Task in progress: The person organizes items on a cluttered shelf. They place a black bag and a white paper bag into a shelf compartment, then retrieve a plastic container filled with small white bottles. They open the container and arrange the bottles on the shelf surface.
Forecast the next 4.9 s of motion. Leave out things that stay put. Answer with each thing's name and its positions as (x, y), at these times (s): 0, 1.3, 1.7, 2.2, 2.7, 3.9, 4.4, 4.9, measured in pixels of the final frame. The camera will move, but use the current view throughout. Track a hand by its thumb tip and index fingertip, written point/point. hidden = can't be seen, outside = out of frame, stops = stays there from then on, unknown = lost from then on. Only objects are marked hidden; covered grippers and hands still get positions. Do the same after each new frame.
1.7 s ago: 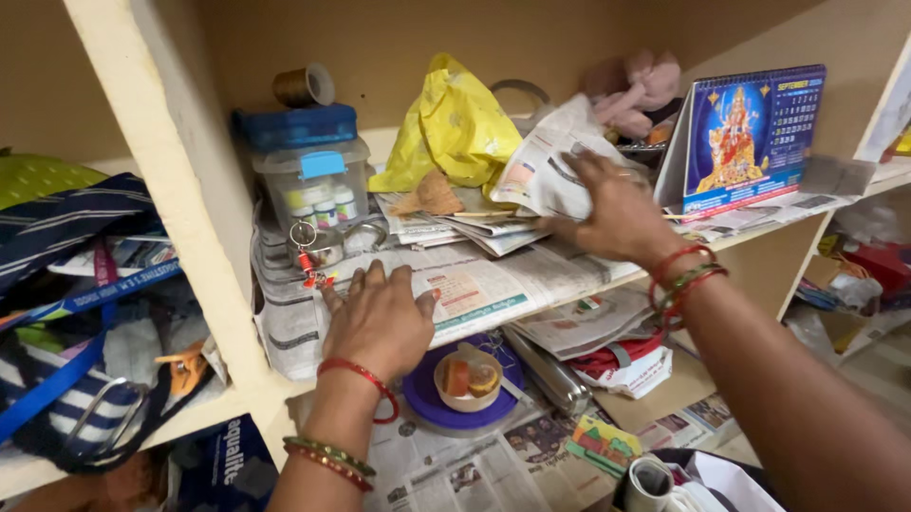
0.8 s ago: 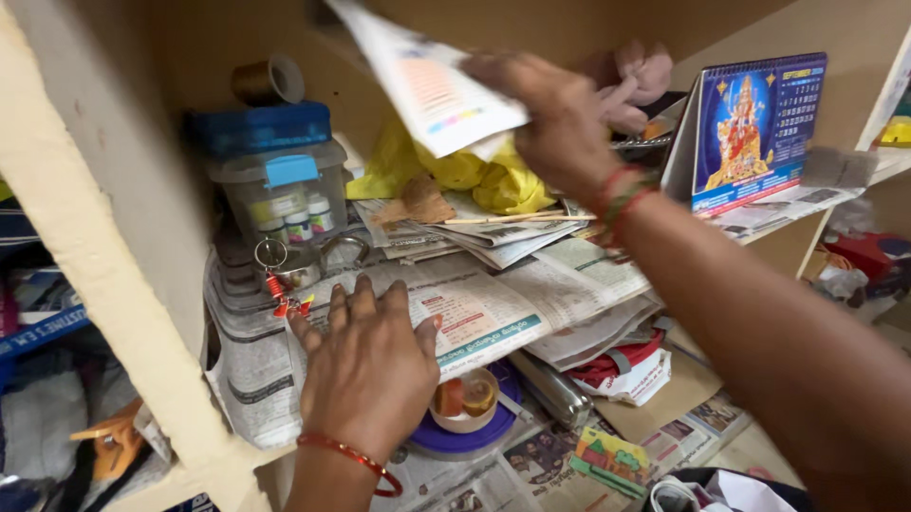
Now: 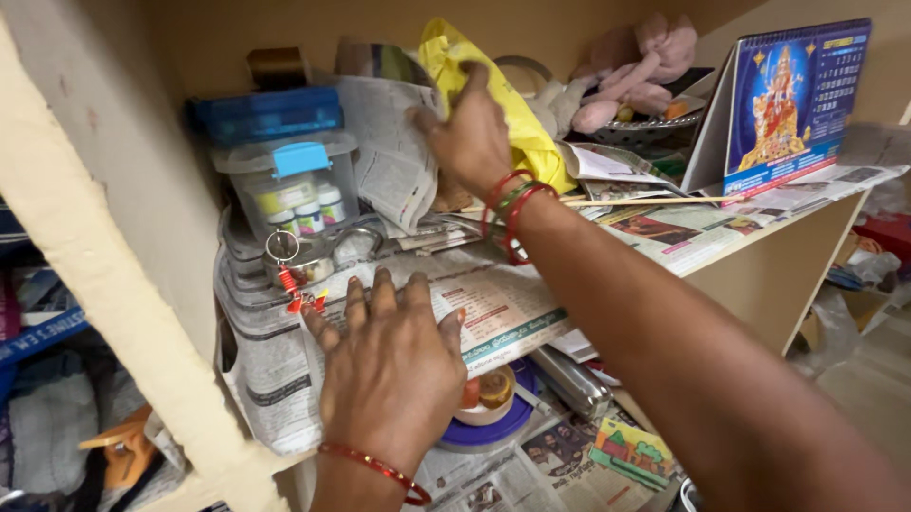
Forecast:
folded newspaper sheet: (387, 142) (437, 224) hidden hidden hidden hidden hidden hidden
left hand: (452, 323)/(412, 280) (615, 489)/(571, 413) outside outside outside outside outside outside
right hand: (422, 117)/(468, 72) (672, 461)/(660, 414) outside outside outside outside outside (674, 511)/(674, 487)

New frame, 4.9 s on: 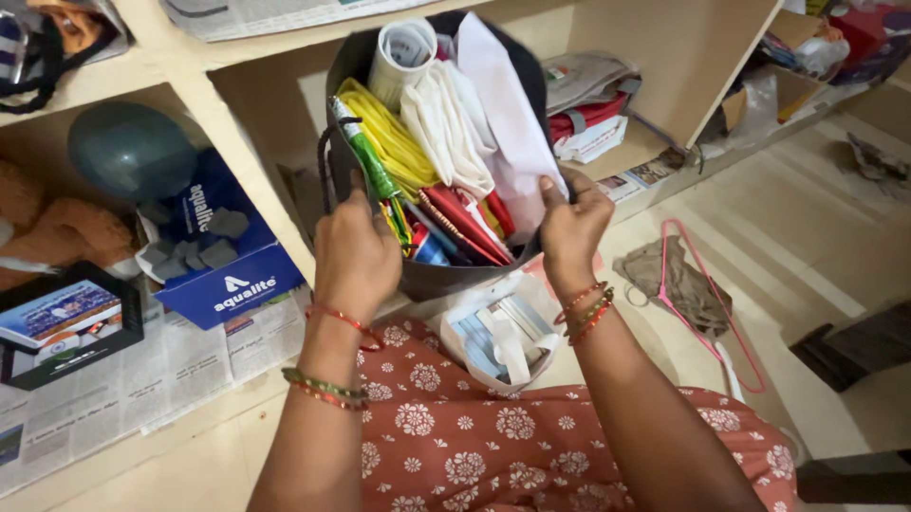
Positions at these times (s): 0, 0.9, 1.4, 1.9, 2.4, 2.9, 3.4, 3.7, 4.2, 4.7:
black bag filled with folded bags: (434, 156) (365, 176) (346, 153) (328, 145) (325, 151) (322, 154) (315, 143) stops
small white printed bag with handles: (501, 334) (501, 334) (501, 334) (501, 334) (501, 334) (501, 334) (501, 334) (499, 321) (500, 332) (480, 216)
left hand: (374, 214)/(369, 203) (425, 265)/(345, 260) (392, 236)/(327, 230) (378, 220)/(320, 219) (361, 212)/(315, 211) (366, 249)/(331, 220) (434, 305)/(414, 274) (464, 363)/(440, 305) (454, 322)/(453, 325) (416, 201)/(418, 193)
right hand: (543, 180)/(548, 168) (435, 281)/(458, 220) (410, 258)/(437, 197) (389, 224)/(405, 164) (374, 206)/(392, 157) (394, 231)/(383, 181) (498, 263)/(499, 235) (532, 302)/(534, 296) (542, 309)/(545, 310) (542, 189)/(555, 203)

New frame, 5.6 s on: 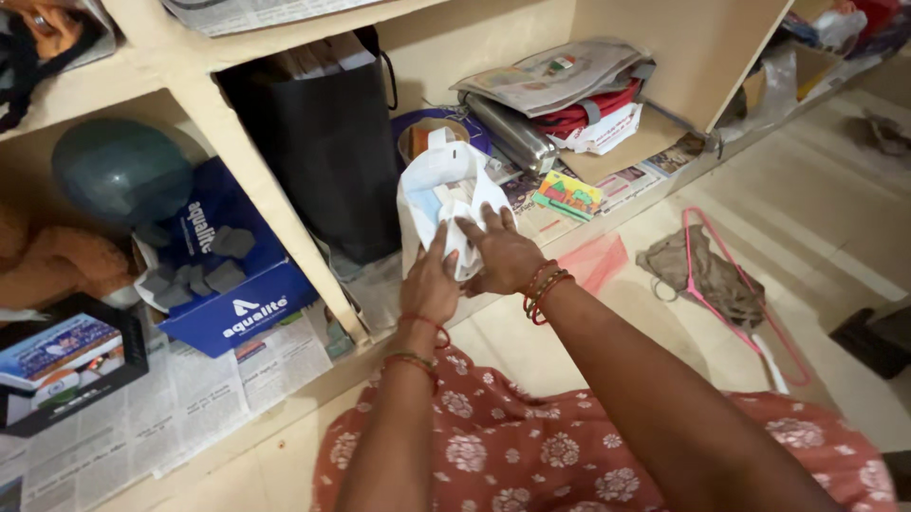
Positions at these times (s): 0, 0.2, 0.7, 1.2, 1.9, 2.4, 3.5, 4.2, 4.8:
small white printed bag with handles: (448, 206) (438, 206) (428, 194) (444, 183) (466, 199) (466, 198) (452, 194) (396, 195) (399, 181)
left hand: (455, 252)/(443, 222) (460, 253)/(445, 222) (477, 254)/(452, 227) (486, 265)/(446, 231) (458, 275)/(432, 234) (447, 241)/(440, 234) (407, 201)/(392, 205) (408, 243)/(357, 196) (392, 220)/(330, 173)
right hand: (469, 297)/(462, 219) (469, 290)/(460, 215) (494, 275)/(474, 224) (503, 263)/(479, 226) (487, 254)/(481, 211) (474, 174)/(476, 169) (467, 270)/(478, 193) (437, 258)/(433, 247) (436, 206)/(444, 155)

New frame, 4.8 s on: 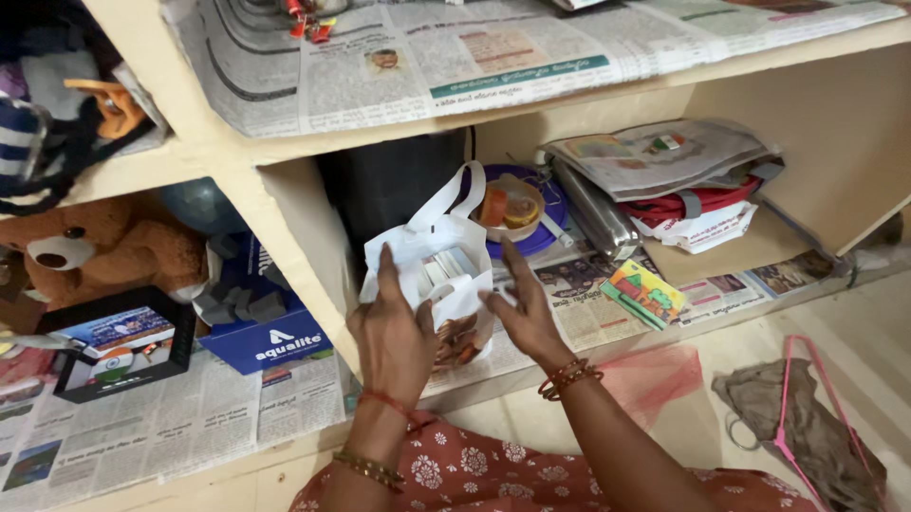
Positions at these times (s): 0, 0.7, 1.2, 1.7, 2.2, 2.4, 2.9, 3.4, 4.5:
small white printed bag with handles: (438, 284) (450, 291) (445, 299) (439, 306) (432, 304) (429, 300) (438, 313) (433, 323) (443, 308)
left hand: (429, 306)/(378, 246) (412, 242)/(383, 166) (437, 264)/(443, 174) (457, 293)/(465, 261) (426, 273)/(428, 259) (407, 253)/(419, 244) (460, 263)/(426, 295) (458, 284)/(456, 274) (418, 280)/(418, 265)
right hand: (483, 295)/(506, 239) (470, 205)/(476, 202) (449, 218)/(463, 218) (470, 239)/(453, 240) (442, 298)/(436, 263) (436, 351)/(438, 270) (514, 291)/(508, 268) (423, 234)/(401, 220) (435, 250)/(440, 250)

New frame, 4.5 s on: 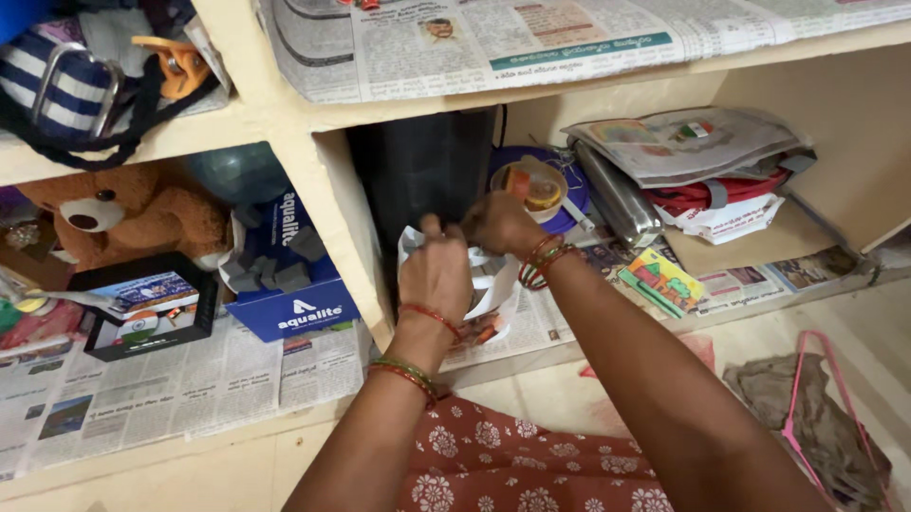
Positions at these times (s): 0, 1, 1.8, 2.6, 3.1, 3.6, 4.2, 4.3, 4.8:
small white printed bag with handles: (470, 287) (470, 288) (471, 278) (467, 286) (464, 286) (464, 290) (466, 292) (465, 291) (468, 263)
left hand: (449, 259)/(448, 244) (470, 238)/(464, 238) (438, 284)/(414, 240) (450, 235)/(451, 224) (437, 232)/(439, 227) (444, 229)/(431, 221) (446, 239)/(442, 225) (442, 241)/(439, 225) (459, 263)/(455, 236)
right hand: (463, 229)/(467, 230) (485, 243)/(491, 247) (497, 214)/(507, 210) (469, 230)/(468, 217) (451, 270)/(457, 245) (451, 270)/(455, 240) (458, 263)/(457, 231) (467, 253)/(468, 232) (480, 302)/(513, 228)

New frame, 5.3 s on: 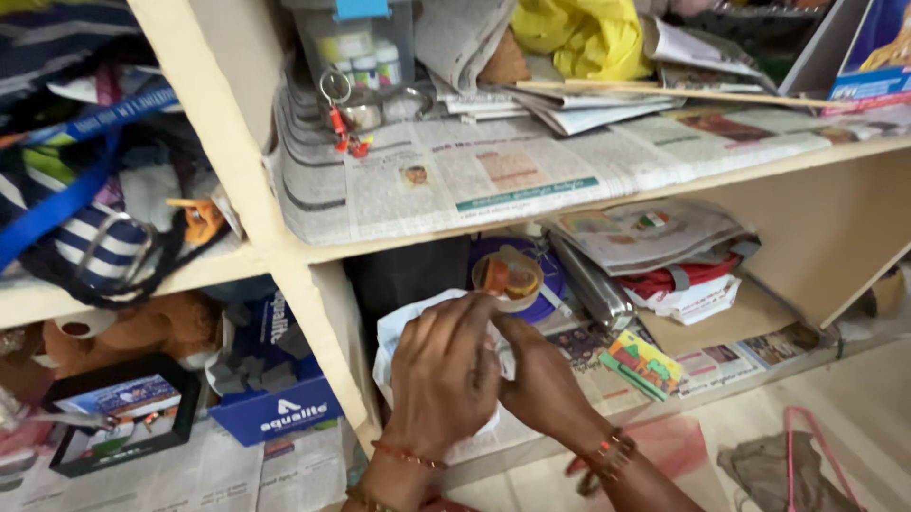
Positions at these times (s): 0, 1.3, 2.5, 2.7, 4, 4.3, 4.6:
small white printed bag with handles: (420, 341) (428, 289) stops
blue plastic box: hidden outside outside outside (748, 340) (625, 395) (568, 404)
spool of golden-brown thread: hidden outside outside outside (442, 45) stops
left hand: (487, 341)/(483, 290) (401, 132)/(353, 53) (399, 128)/(349, 48) (395, 126)/(337, 46) (771, 484)/(677, 343) (625, 464)/(578, 383) (559, 443)/(538, 398)
right hand: (490, 370)/(497, 309) outside outside outside (761, 443)/(843, 401) (648, 468)/(673, 422) (593, 455)/(599, 418)

